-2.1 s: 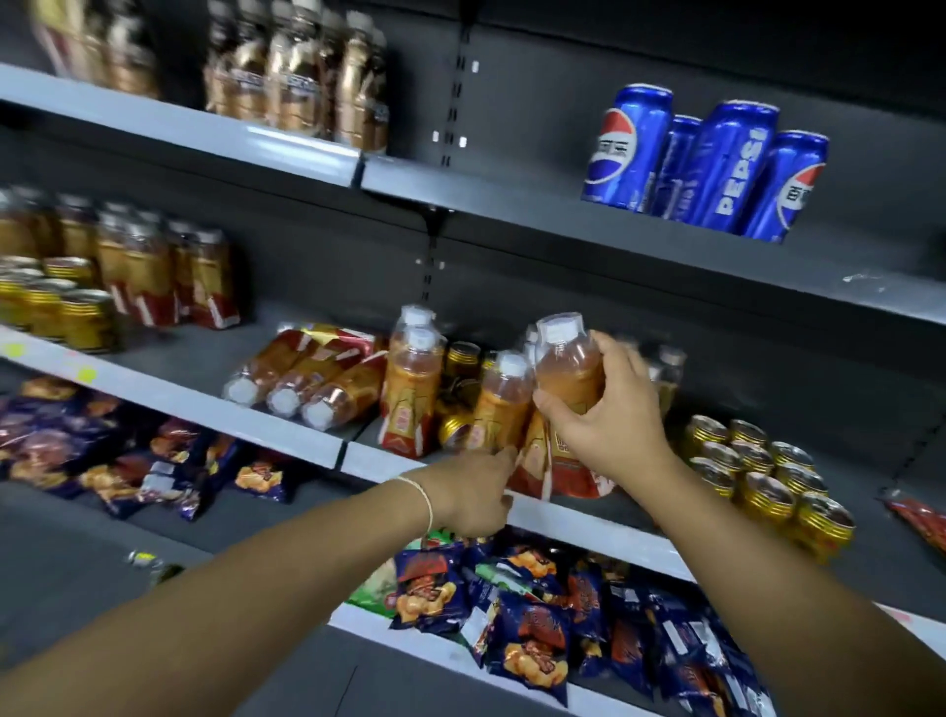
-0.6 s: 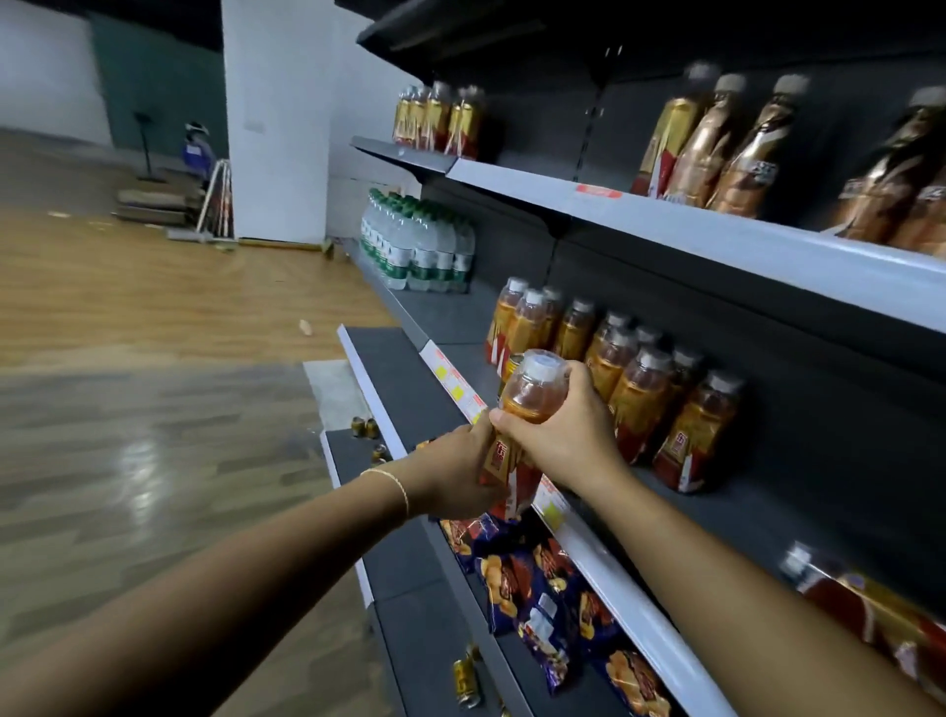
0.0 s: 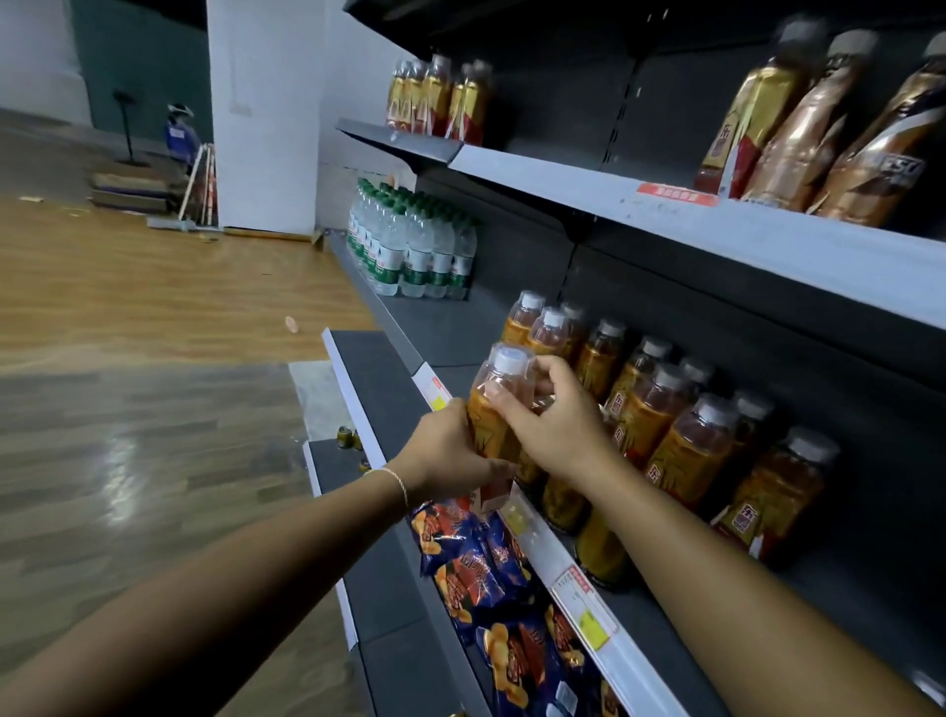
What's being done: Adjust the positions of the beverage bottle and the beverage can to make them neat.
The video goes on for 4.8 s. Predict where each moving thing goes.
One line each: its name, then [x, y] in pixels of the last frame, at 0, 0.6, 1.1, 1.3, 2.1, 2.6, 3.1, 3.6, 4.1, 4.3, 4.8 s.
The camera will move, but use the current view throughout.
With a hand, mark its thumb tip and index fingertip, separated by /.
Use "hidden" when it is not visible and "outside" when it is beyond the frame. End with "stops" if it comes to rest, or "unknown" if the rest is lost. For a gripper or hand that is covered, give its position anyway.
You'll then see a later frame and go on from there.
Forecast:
orange drink bottle with white cap: [498, 421] [479, 352] [496, 347] [493, 350] [490, 350] [490, 350] [490, 350] [490, 350] hidden hidden hidden
small gold beverage can: hidden [524, 428] [524, 428] [524, 428] [539, 421] [544, 420] [539, 359] [741, 560] hidden hidden hidden
left hand: [516, 460]/[481, 419] [488, 370]/[471, 352] [499, 370]/[481, 349] [498, 373]/[480, 347] [520, 426]/[544, 384] [533, 436]/[550, 396] [539, 385]/[544, 339] [752, 618]/[763, 503] unknown
right hand: [487, 386]/[512, 368] [528, 382]/[541, 370] [529, 388]/[544, 384] [530, 387]/[543, 384] [579, 383]/[579, 376] [582, 386]/[581, 378] [593, 392]/[610, 374] [867, 713]/[892, 639] unknown

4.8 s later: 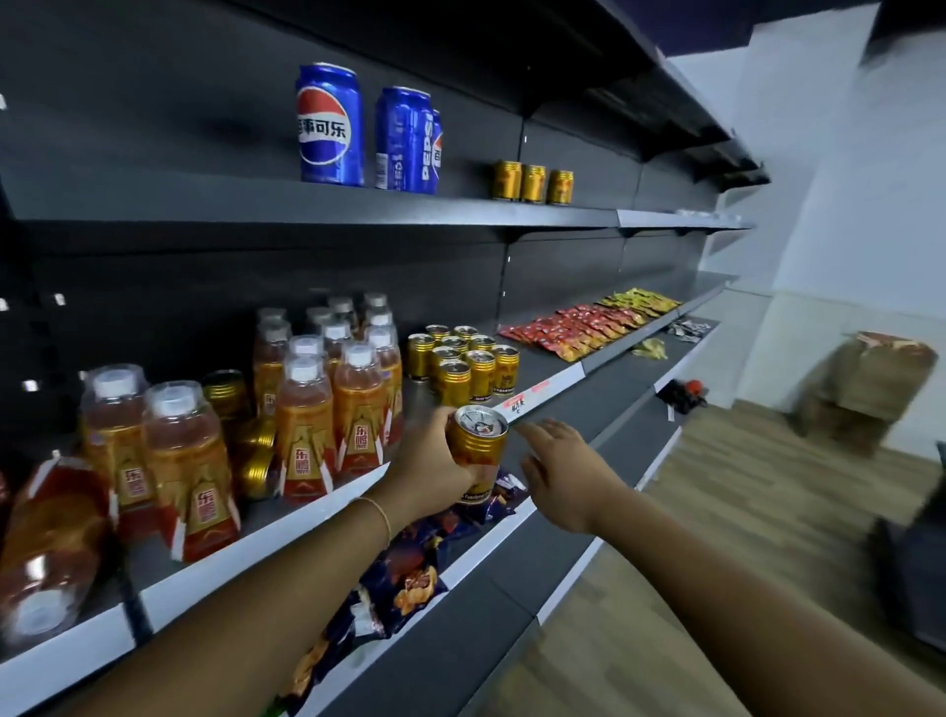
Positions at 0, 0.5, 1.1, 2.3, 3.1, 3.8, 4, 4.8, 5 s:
small gold beverage can: [476, 451] [467, 380] [438, 347] [409, 361] [413, 366] [413, 366] [413, 366] [413, 366] hidden
orange drink bottle with white cap: [377, 313] [377, 313] [377, 313] [377, 313] [374, 325] [436, 291] [451, 303] [229, 528] [15, 688]
left hand: [501, 470]/[472, 414] [483, 399]/[472, 366] [447, 376]/[420, 338] [431, 374]/[409, 341] [427, 369]/[404, 335] [446, 346]/[421, 311] [447, 349]/[421, 314] [271, 551]/[172, 518] [116, 649]/outside
right hand: [524, 455]/[514, 422] [460, 384]/[463, 342] [436, 335]/[430, 306] [413, 358]/[395, 332] [376, 342]/[367, 312] [420, 304]/[426, 257] [428, 304]/[433, 271] [150, 528]/[165, 437] outside

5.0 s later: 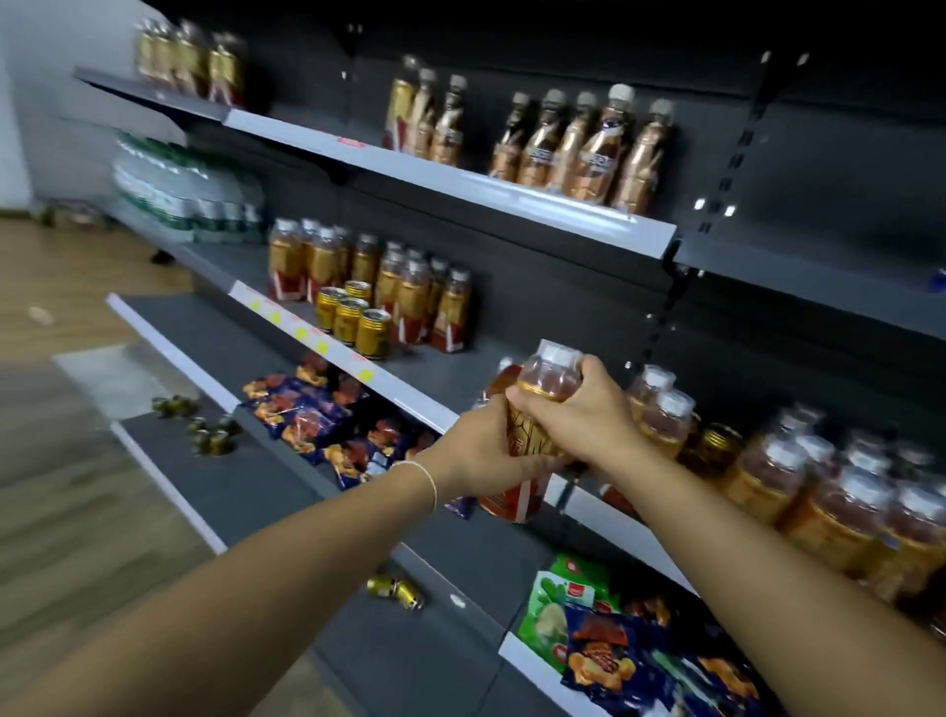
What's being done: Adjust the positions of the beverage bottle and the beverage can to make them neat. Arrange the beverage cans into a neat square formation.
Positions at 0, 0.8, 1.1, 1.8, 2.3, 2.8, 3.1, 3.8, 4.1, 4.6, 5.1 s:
orange drink bottle with white cap: [529, 432] [364, 346] [324, 337] [287, 291] [316, 277] [346, 279] [346, 279] [373, 280] [377, 282] [376, 273] [376, 273]
left hand: [554, 456]/[519, 405] [382, 359]/[356, 341] [343, 346]/[318, 330] [299, 298]/[282, 286] [315, 280]/[306, 270] [337, 288]/[332, 268] [338, 289]/[324, 276] [357, 290]/[345, 295] [357, 293]/[351, 298] [375, 288]/[373, 288] [367, 291]/[365, 288]
right hand: [510, 389]/[556, 363] [348, 300]/[370, 299] [351, 271]/[355, 296] [330, 278]/[333, 271] [342, 286]/[359, 284] [349, 291]/[363, 285] [351, 292]/[364, 286] [352, 292]/[361, 287] [350, 292]/[360, 285] [375, 285]/[377, 274] [383, 308]/[389, 304]

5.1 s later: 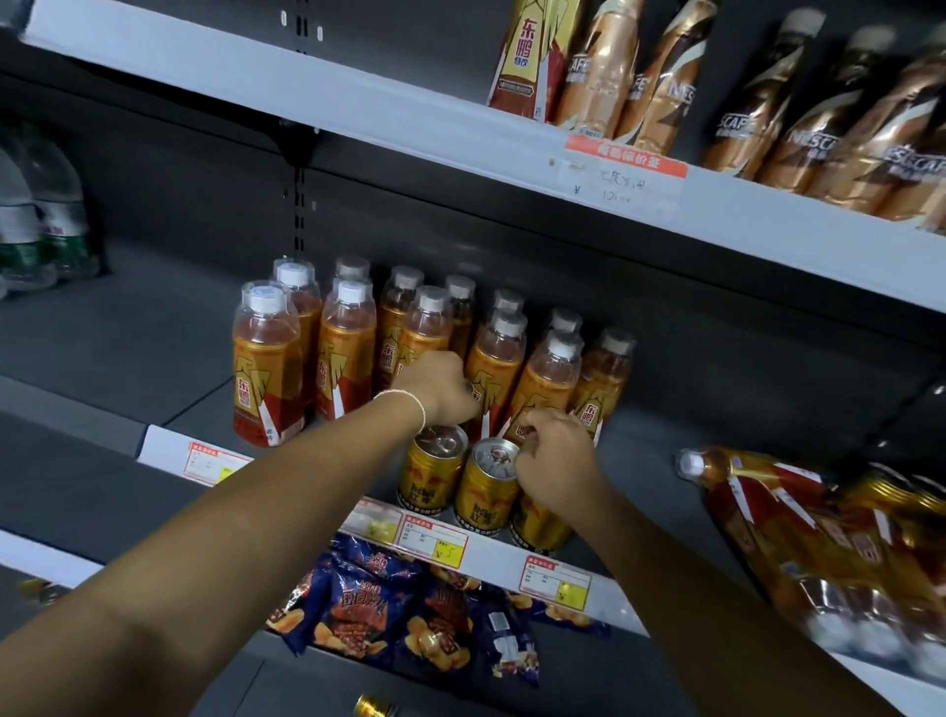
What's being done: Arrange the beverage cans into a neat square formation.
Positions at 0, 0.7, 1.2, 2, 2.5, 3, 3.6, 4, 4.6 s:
small gold beverage can: [471, 402] [636, 420] outside outside outside outside outside outside outside
left hand: [466, 402]/[461, 397] [662, 414]/[644, 349] outside outside outside outside outside outside outside
right hand: [529, 443]/[518, 422] [683, 468]/[669, 451] outside outside outside outside outside outside outside

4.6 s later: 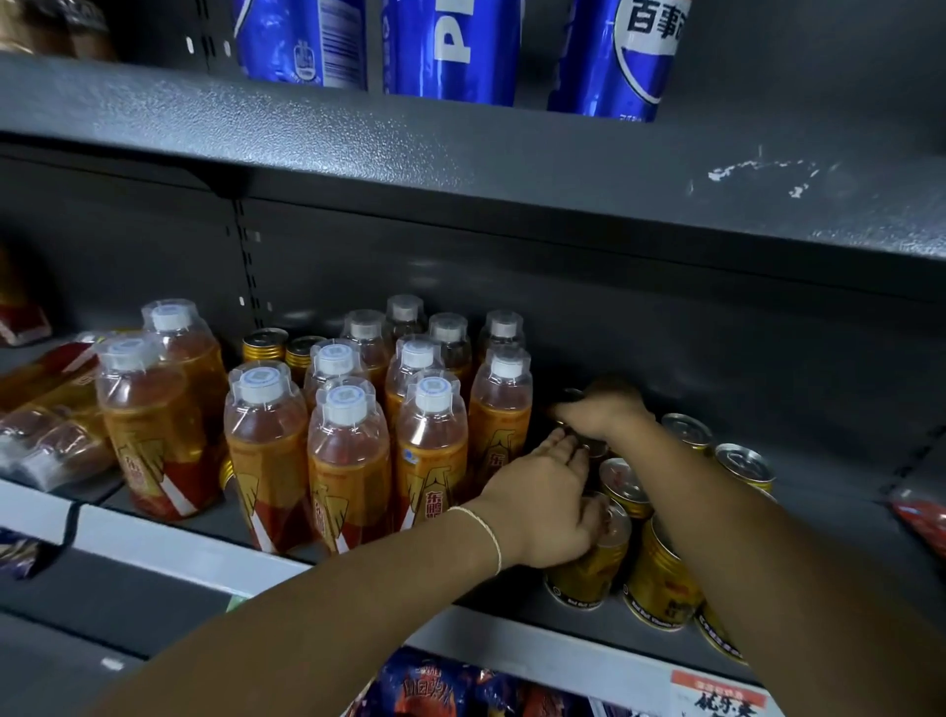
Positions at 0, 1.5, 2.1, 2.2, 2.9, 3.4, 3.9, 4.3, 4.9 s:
orange drink bottle with white cap: [500, 417] [536, 385] [118, 506] outside outside outside outside outside outside
left hand: [595, 495]/[577, 437] [451, 554]/[474, 485] [33, 572]/[98, 518] outside outside outside outside outside outside
right hand: [541, 404]/[571, 414] [486, 365]/[560, 296] outside/[135, 326] outside outside outside outside outside outside

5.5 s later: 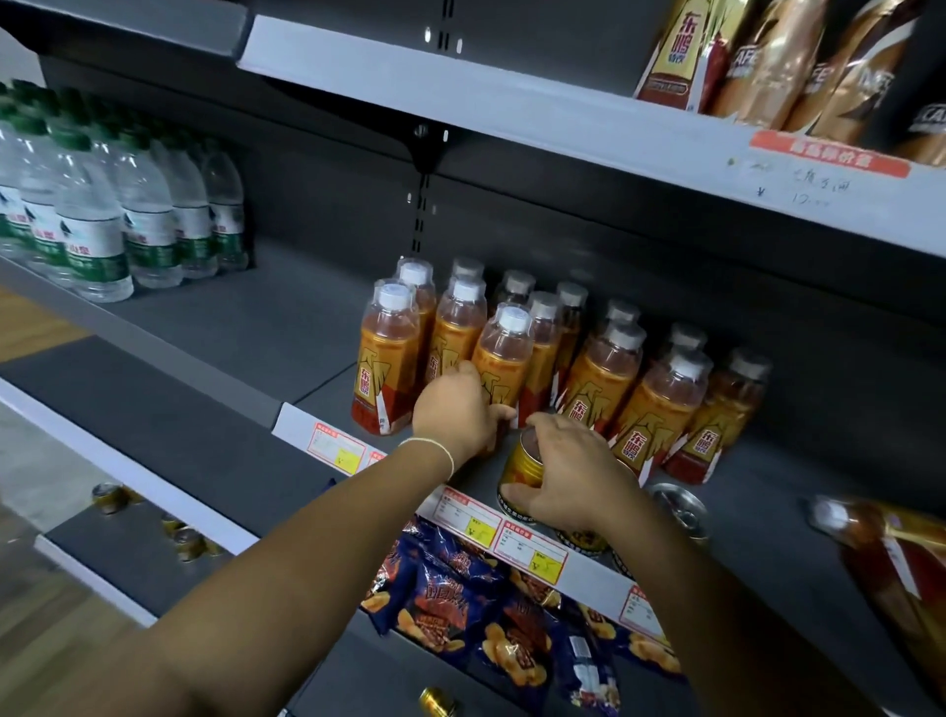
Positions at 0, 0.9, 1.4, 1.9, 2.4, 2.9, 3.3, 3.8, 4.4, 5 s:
small gold beverage can: [523, 473] [547, 461] [540, 414] outside outside hidden hidden outside outside outside
left hand: [512, 401]/[465, 374] [554, 493]/[533, 414] [567, 446]/[532, 387] outside unknown
right hand: [498, 482]/[527, 412] [560, 407]/[552, 396] [616, 410]/[613, 383] outside unknown

